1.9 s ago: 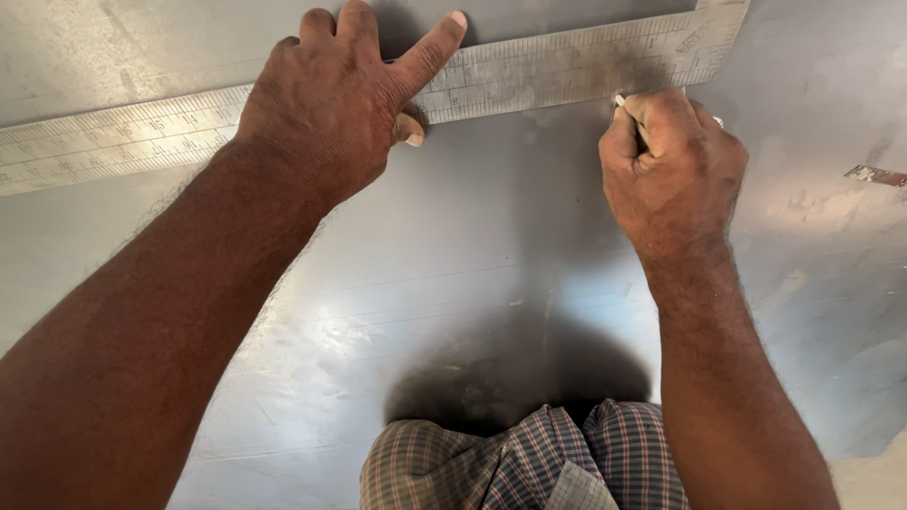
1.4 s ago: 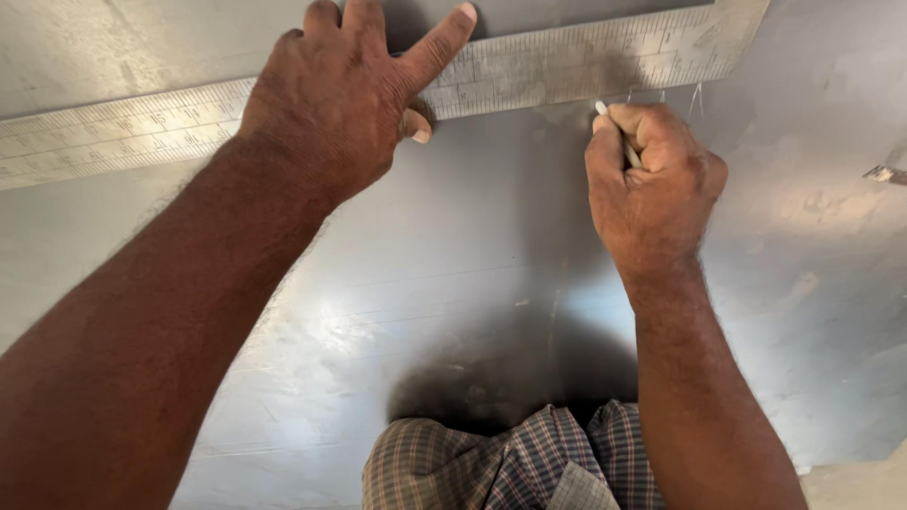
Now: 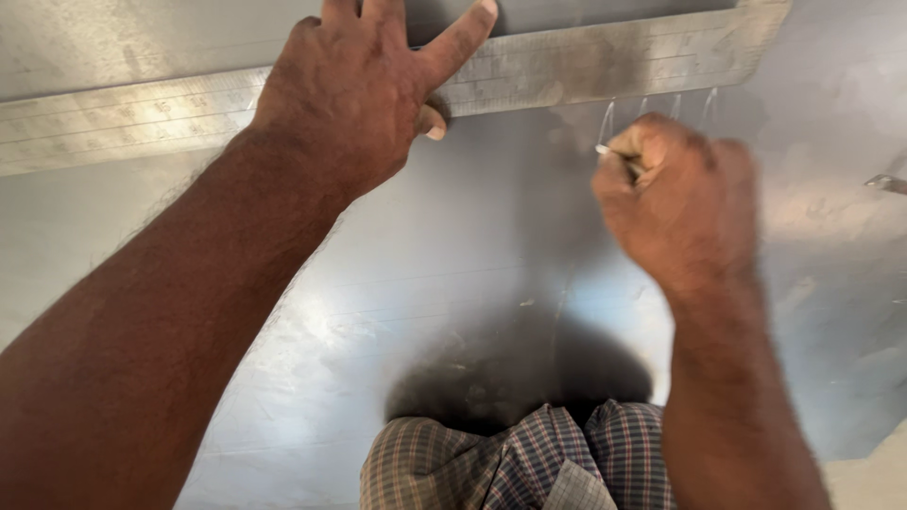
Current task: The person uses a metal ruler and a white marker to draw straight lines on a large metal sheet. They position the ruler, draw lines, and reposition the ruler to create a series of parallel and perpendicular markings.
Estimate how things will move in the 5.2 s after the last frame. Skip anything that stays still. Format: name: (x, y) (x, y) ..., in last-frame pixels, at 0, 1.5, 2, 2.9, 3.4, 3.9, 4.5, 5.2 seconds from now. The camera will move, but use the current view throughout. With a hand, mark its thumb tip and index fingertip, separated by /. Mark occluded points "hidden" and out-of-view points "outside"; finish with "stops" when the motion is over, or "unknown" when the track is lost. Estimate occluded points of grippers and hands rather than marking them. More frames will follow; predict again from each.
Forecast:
white chalk marker: (609, 153) (569, 137) (581, 134) (635, 140) (622, 133) (607, 169) (768, 168) (828, 181)
left hand: (435, 128)/(480, 13) (435, 137)/(473, 19) (429, 144)/(480, 23) (434, 143)/(479, 23) (435, 138)/(478, 20) (435, 136)/(476, 19) (435, 140)/(479, 23) (437, 136)/(395, 72)
right hand: (611, 160)/(614, 165) (564, 139)/(575, 144) (571, 138)/(587, 139) (629, 126)/(636, 132) (613, 120)/(619, 125) (604, 166)/(613, 176) (775, 170)/(776, 177) (823, 179)/(834, 174)

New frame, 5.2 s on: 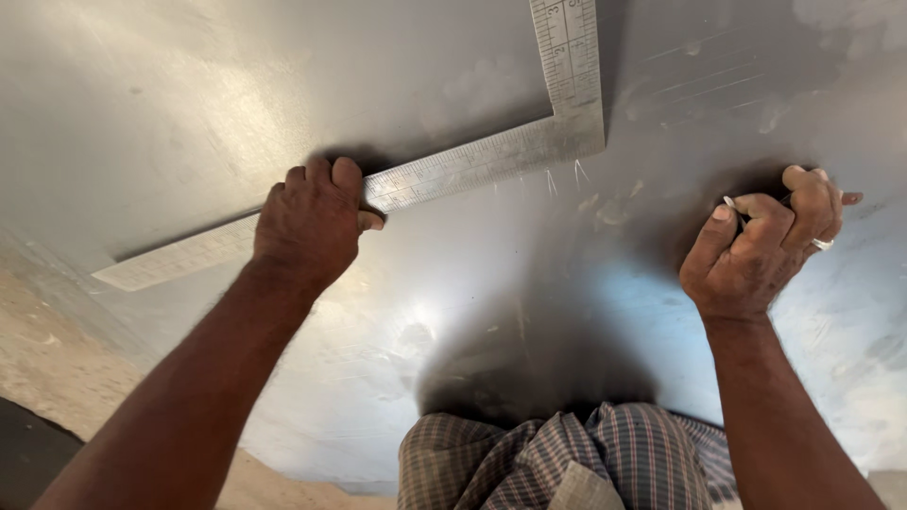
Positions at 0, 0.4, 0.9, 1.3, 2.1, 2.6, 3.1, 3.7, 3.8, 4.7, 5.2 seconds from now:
white chalk marker: (734, 208) (733, 206) (735, 208) (735, 207) (565, 194) (554, 188) (539, 197) (515, 222) (513, 209) (478, 212) (476, 213)
right hand: (726, 207)/(742, 200) (726, 214)/(738, 209) (729, 211)/(740, 205) (733, 210)/(743, 207) (557, 183)/(561, 189) (557, 189)/(559, 206) (540, 194)/(540, 199) (518, 219)/(522, 226) (508, 206)/(512, 217) (476, 211)/(482, 226) (475, 208)/(478, 213)

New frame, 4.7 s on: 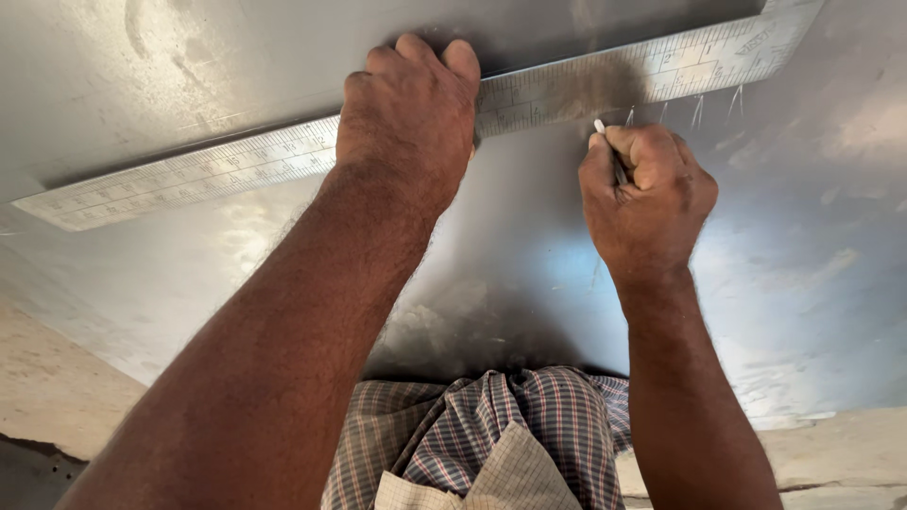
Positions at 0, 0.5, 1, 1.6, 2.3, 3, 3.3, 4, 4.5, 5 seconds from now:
white chalk marker: (607, 137) (609, 138) (609, 128) (607, 132) (612, 134) (614, 182) (670, 176) (603, 185) (573, 185) (578, 164)
left hand: (446, 142)/(425, 86) (469, 145)/(437, 84) (463, 151)/(426, 83) (462, 140)/(429, 78) (437, 124)/(430, 80) (458, 134)/(429, 81) (461, 141)/(427, 83) (451, 146)/(425, 83) (451, 142)/(428, 82) (441, 128)/(430, 77)
right hand: (602, 136)/(611, 155) (606, 132)/(616, 138) (604, 123)/(615, 129) (605, 125)/(609, 141) (608, 148)/(613, 162) (623, 185)/(631, 190) (666, 170)/(673, 170) (605, 185)/(614, 185) (572, 193)/(584, 191) (571, 160)/(582, 169)

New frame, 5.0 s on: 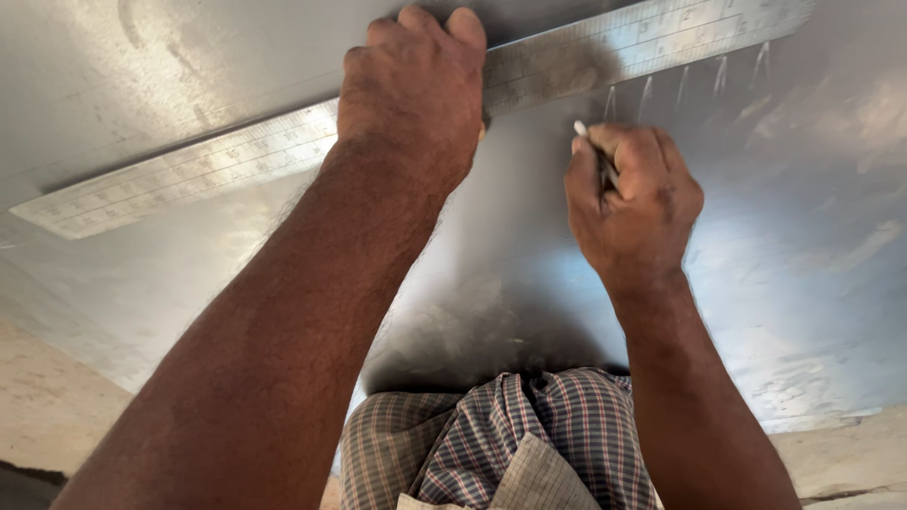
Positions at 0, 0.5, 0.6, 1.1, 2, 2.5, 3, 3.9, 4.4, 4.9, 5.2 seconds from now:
steel L-shaped square ruler: (524, 71) (521, 72) (521, 74) (526, 65) (520, 68) (530, 61) (364, 90) (325, 143) stops
white chalk marker: (591, 144) (596, 126) (594, 125) (573, 167) (590, 193) (619, 193) stops
left hand: (445, 119)/(431, 65) (453, 121)/(427, 48) (451, 119)/(427, 42) (437, 118)/(429, 47) (437, 119)/(435, 44) (475, 120)/(441, 43) (339, 166)/(279, 90) (309, 192)/(272, 114) (297, 191)/(266, 110) (296, 184)/(266, 101) (300, 186)/(267, 111)
right hand: (584, 141)/(596, 149) (582, 112)/(592, 124) (580, 112)/(592, 125) (584, 160)/(591, 167) (602, 185)/(613, 188) (623, 197)/(634, 193) (618, 201)/(631, 192) (618, 194)/(632, 190) stops

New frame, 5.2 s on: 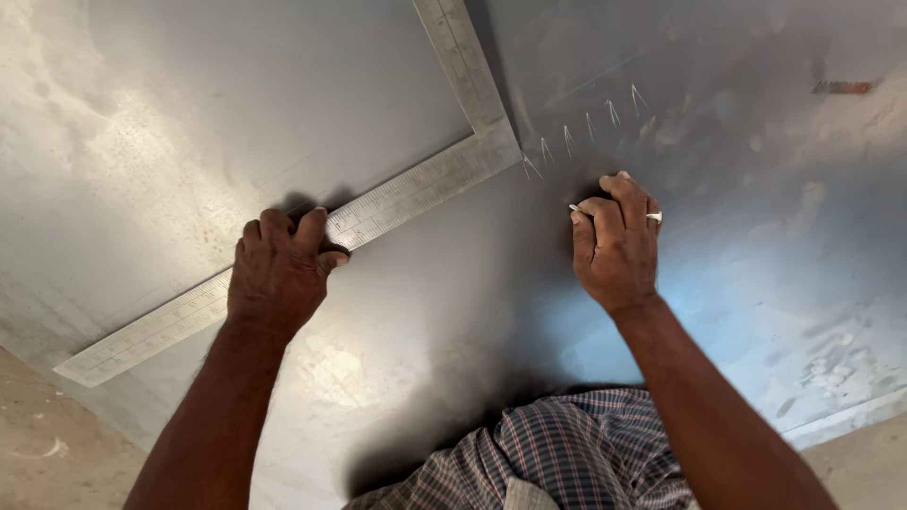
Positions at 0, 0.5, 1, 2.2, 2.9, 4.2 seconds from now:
steel L-shaped square ruler: (354, 224) (356, 221) (365, 226) (274, 250) (237, 274) (201, 292)
white chalk marker: (577, 210) hidden hidden hidden (202, 326) (244, 344)
left hand: (342, 262)/(315, 213) (344, 258)/(312, 218) (357, 243)/(340, 206) (116, 350)/(107, 332) (126, 346)/(111, 333) (123, 348)/(105, 312)
right hand: (575, 213)/(582, 207) (436, 225)/(426, 204) (408, 201)/(401, 172) (415, 197)/(413, 150) (202, 330)/(200, 321) (251, 345)/(249, 349)

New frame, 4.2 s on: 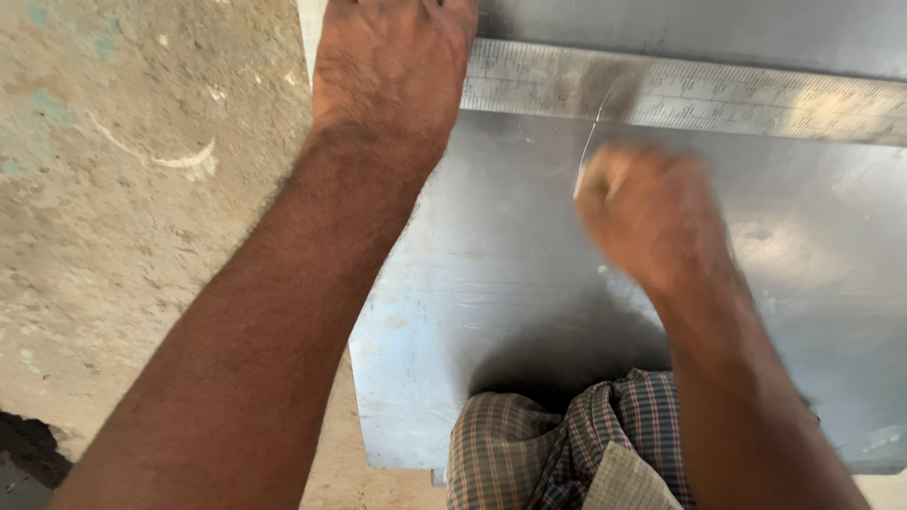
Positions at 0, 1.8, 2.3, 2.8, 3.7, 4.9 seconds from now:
steel L-shaped square ruler: (709, 98) (735, 100) (622, 59) (258, 44) (358, 69) (393, 69)
white chalk marker: (580, 184) hidden hidden (647, 42) (646, 64) (506, 156)
left hand: (393, 80)/(424, 6) (391, 62)/(398, 29) (422, 134)/(402, 2) (397, 85)/outside (338, 101)/(373, 2) (353, 98)/outside

